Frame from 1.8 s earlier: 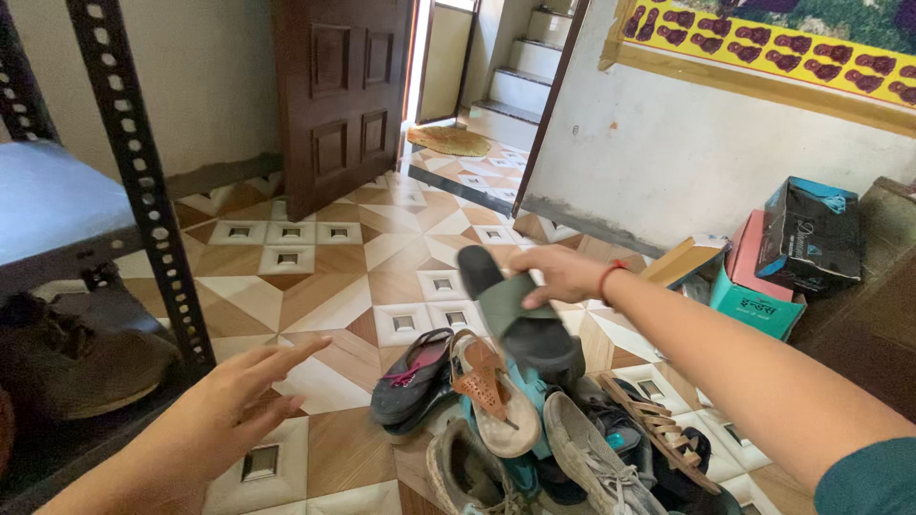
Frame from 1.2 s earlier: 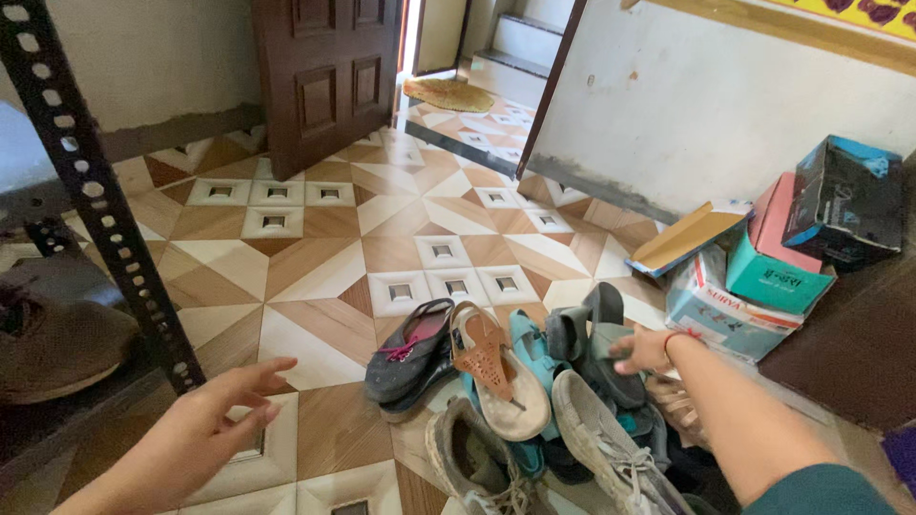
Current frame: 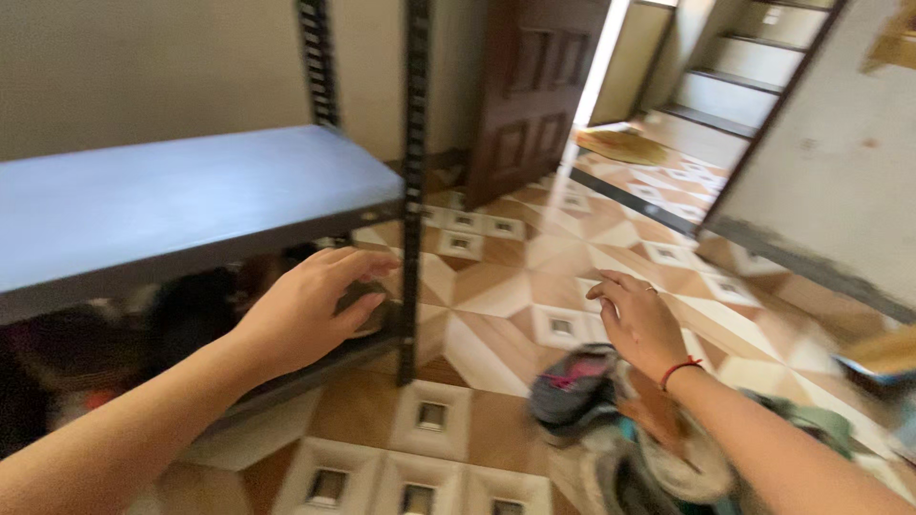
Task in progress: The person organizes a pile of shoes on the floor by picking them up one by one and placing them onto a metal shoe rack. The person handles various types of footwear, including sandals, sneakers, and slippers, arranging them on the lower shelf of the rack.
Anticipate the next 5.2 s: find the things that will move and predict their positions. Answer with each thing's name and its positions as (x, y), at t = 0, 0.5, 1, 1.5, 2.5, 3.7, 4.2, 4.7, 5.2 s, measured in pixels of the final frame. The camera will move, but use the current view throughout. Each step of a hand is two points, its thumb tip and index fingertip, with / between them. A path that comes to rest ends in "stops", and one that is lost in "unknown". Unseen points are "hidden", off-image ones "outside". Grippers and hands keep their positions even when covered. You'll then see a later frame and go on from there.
white double-buckle sandal: hidden outside outside outside outside (399, 273) (664, 366) (834, 450) (822, 486)
left hand: (380, 298)/(393, 266) (8, 252)/(18, 219) outside outside outside (301, 291)/(312, 264) (471, 357)/(479, 330) (556, 394)/(564, 373) (607, 443)/(621, 419)
right hand: (606, 304)/(594, 298) (268, 246)/(261, 221) outside outside (31, 210)/outside (510, 256)/(472, 232) (687, 344)/(662, 323) (858, 472)/(844, 445) (849, 498)/(837, 491)

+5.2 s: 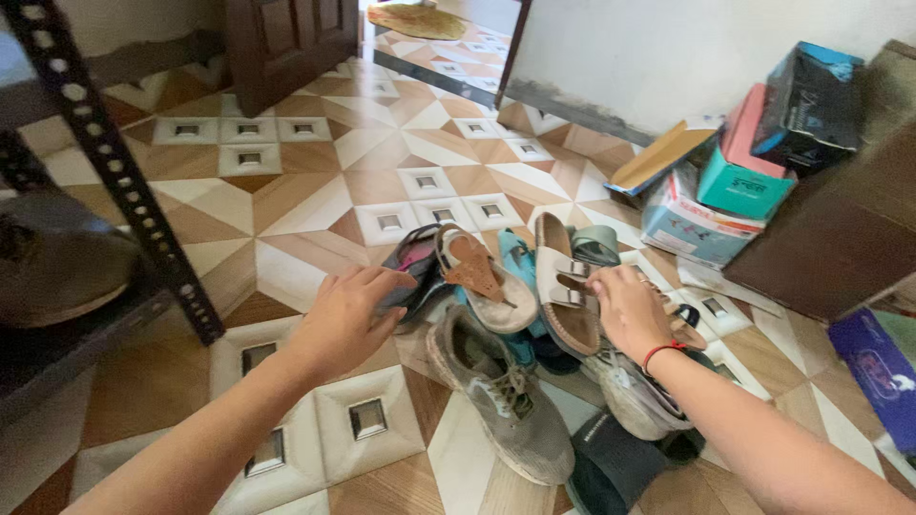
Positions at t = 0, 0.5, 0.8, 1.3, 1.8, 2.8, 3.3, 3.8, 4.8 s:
white double-buckle sandal: (564, 283) (542, 293) stops
left hand: (398, 315)/(409, 286) (289, 298)/(303, 264) (107, 292)/(118, 235) outside unknown
right hand: (598, 287)/(591, 285) (494, 255)/(490, 243) (343, 246)/(338, 226) outside unknown

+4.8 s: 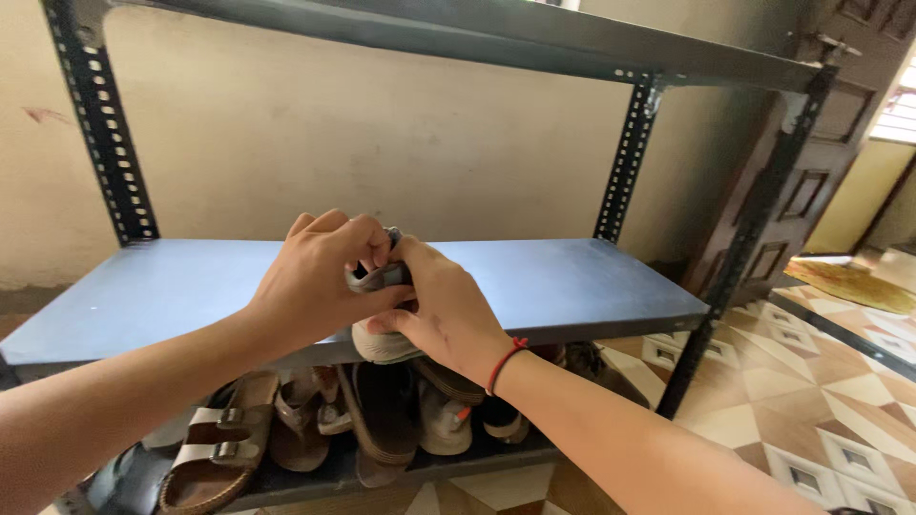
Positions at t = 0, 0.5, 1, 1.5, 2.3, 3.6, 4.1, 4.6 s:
gray sneaker with teal lining: (384, 293) (547, 289) (825, 378) outside outside outside outside outside
left hand: (404, 299)/(375, 263) (532, 332)/(522, 300) (722, 412)/(739, 375) outside outside outside outside outside
right hand: (367, 327)/(388, 265) (525, 350)/(556, 303) (757, 432)/(803, 390) outside outside outside outside outside

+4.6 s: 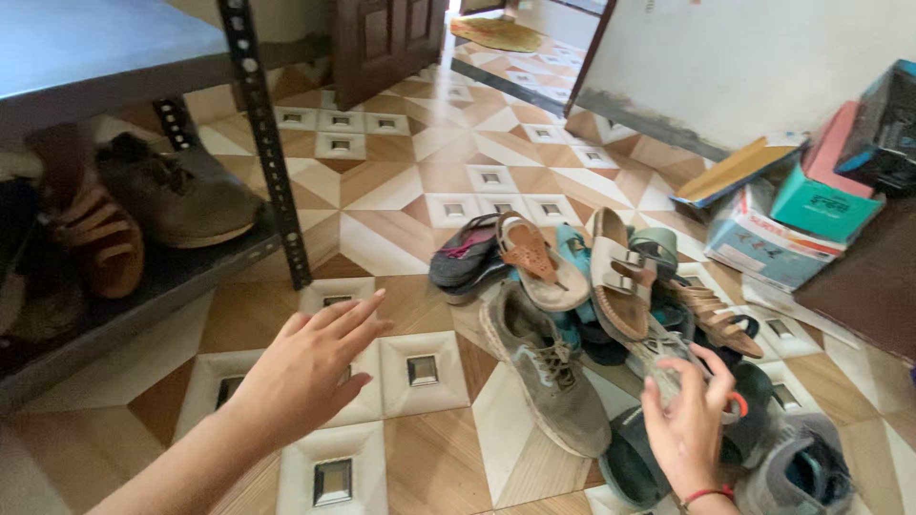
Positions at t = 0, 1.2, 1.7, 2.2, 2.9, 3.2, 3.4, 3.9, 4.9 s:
left hand: (367, 381)/(390, 319) (16, 355)/(5, 282) outside outside outside outside outside outside outside
right hand: (651, 383)/(666, 362) (238, 310)/(230, 278) (113, 347)/(92, 309) (50, 370)/(34, 323) (3, 402)/outside (2, 414)/outside (10, 414)/outside (20, 409)/outside outside

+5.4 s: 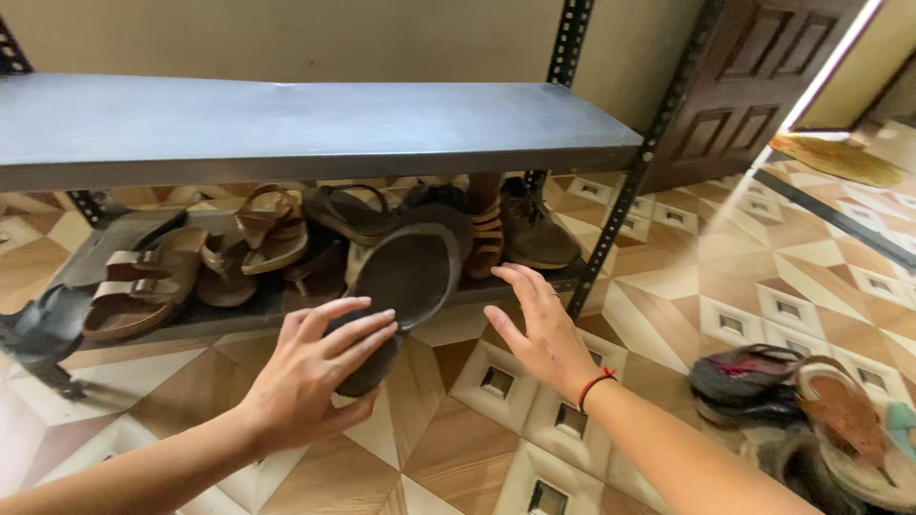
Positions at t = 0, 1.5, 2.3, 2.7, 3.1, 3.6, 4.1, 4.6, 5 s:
dark gray flip-flop: (399, 293) outside outside outside outside outside outside stops
left hand: (363, 395)/(390, 324) (597, 480)/(618, 406) outside outside outside outside/(792, 498) (669, 440)/(684, 411) (545, 367)/(574, 327) (450, 295)/(438, 229)
right hand: (490, 313)/(499, 270) outside outside outside outside outside outside (683, 465)/(695, 436) (584, 388)/(593, 363)

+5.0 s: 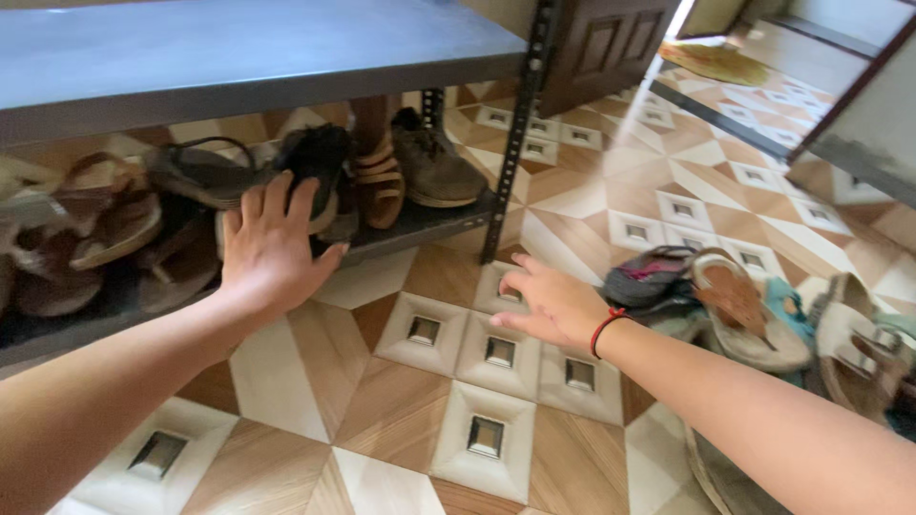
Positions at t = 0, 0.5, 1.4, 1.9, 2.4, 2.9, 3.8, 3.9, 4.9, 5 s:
black sandal: (315, 169) (315, 169) (321, 175) (304, 182) (337, 209) (392, 280) (522, 297) (541, 301) outside outside
left hand: (339, 252)/(308, 177) (323, 215)/(259, 198) (329, 234)/(302, 208) (294, 237)/(280, 218) (269, 285)/(268, 253) (312, 313)/(341, 289) (422, 289)/(468, 265) (431, 289)/(479, 260) (623, 391)/(661, 365) (658, 401)/(695, 371)
right hand: (498, 324)/(506, 297) (381, 306)/(394, 276) (378, 305)/(390, 288) (398, 298)/(408, 283) (417, 277)/(410, 211) (458, 307)/(428, 272) (586, 353)/(595, 319) (609, 353)/(616, 320) outside outside

